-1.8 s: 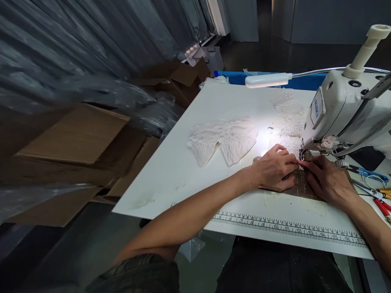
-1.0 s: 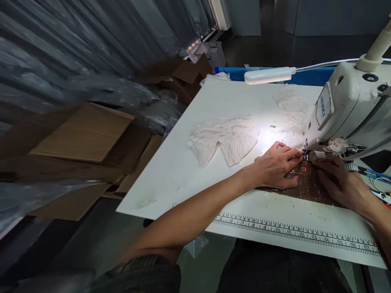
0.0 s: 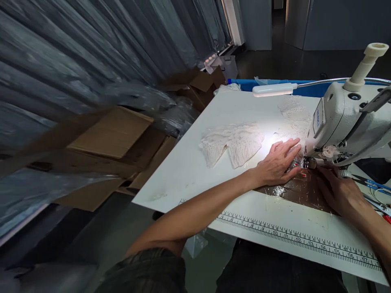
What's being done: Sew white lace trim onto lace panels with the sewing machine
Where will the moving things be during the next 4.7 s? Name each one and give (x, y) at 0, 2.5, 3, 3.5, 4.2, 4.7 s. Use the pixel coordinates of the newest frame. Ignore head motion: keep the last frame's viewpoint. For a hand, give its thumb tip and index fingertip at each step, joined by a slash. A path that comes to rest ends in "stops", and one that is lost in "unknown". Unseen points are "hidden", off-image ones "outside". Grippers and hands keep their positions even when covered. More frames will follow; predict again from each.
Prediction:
white lace panel: (241, 143) (266, 168) (274, 184) (126, 161) (259, 230) (298, 209)
left hand: (300, 168)/(303, 152) (289, 192)/(286, 188) (273, 172)/(277, 177) (87, 130)/(118, 141) (272, 220)/(270, 213) (280, 184)/(282, 168)
right hand: (318, 176)/(314, 168) (318, 180)/(314, 168) (292, 198)/(282, 179) (277, 177)/(272, 178) (282, 209)/(267, 196) unknown

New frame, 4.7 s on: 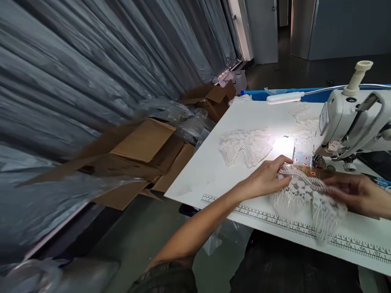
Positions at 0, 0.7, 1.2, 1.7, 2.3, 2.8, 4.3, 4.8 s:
white lace panel: (307, 199) (316, 188) (313, 188) (298, 185) (295, 187) (295, 188) (297, 193) (298, 194)
left hand: (290, 179)/(291, 166) (302, 193)/(302, 180) (303, 178)/(305, 170) (297, 178)/(295, 161) (294, 178)/(292, 164) (293, 179)/(292, 165) (298, 175)/(300, 175) (305, 183)/(306, 176)

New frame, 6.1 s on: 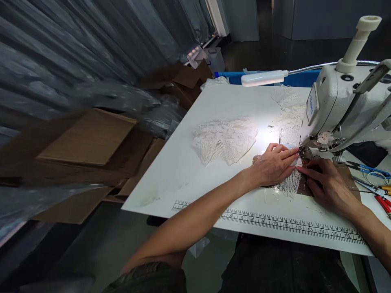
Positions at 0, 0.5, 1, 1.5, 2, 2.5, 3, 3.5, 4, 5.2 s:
white lace panel: (290, 176) (290, 176) (292, 174) (294, 168) (294, 164) (295, 161) (293, 160) (294, 155) (292, 155) (291, 153)
left hand: (296, 166)/(299, 157) (297, 166)/(298, 156) (295, 171)/(297, 164) (298, 163)/(298, 155) (296, 158)/(297, 149) (296, 175)/(291, 174) (301, 173)/(297, 167) (300, 170)/(298, 172) (297, 174)/(296, 174) (291, 185)/(292, 180)
right hand: (308, 176)/(294, 169) (308, 177)/(294, 169) (308, 176)/(296, 168) (306, 171)/(296, 161) (310, 171)/(301, 160) (319, 168)/(308, 160) (303, 173)/(300, 172) (305, 182)/(293, 177) (311, 171)/(301, 168) (310, 175)/(297, 170)

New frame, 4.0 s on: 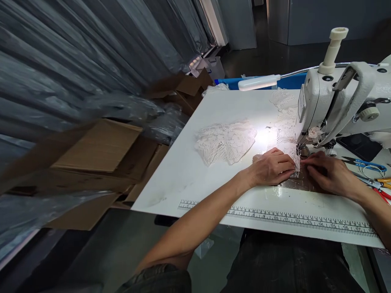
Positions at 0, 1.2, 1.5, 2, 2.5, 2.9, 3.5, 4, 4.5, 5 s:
white lace panel: (289, 152) (286, 154) (283, 148) (280, 140) (278, 137) (276, 131) (274, 128) (275, 127) (275, 128) (255, 137)
left hand: (294, 169)/(293, 170) (289, 180)/(290, 177) (291, 181)/(287, 177) (291, 180)/(289, 172) (291, 176)/(294, 164) (292, 172)/(294, 159) (294, 171)/(296, 156) (294, 170)/(298, 152) (295, 167)/(297, 147) (295, 166)/(291, 146)
right hand: (308, 167)/(298, 164) (307, 171)/(295, 167) (306, 171)/(295, 166) (306, 167)/(295, 160) (307, 168)/(296, 161) (305, 167)/(295, 158) (312, 157)/(307, 161) (311, 161)/(306, 159) stops

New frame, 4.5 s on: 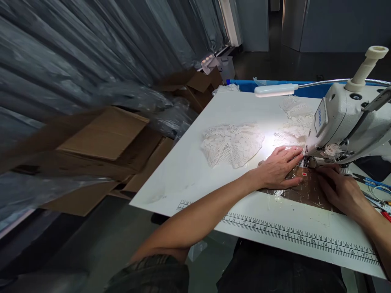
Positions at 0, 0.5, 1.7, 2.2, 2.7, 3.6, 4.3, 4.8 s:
white lace panel: (298, 112) (298, 112) hidden (255, 147) hidden hidden hidden hidden
white lace panel: (292, 142) (271, 148) (283, 164) (283, 164) (283, 164) (253, 141) (254, 144) (241, 142)
right hand: (319, 175)/(312, 170) (321, 173)/(314, 171) (318, 180)/(311, 169) (315, 185)/(305, 176) (265, 162)/(266, 152) unknown

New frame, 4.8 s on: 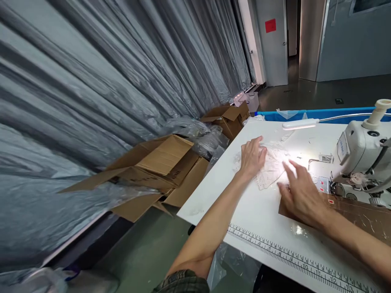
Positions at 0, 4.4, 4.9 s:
left hand: (266, 150)/(266, 141) (308, 156)/(299, 157) (328, 150)/(324, 145)

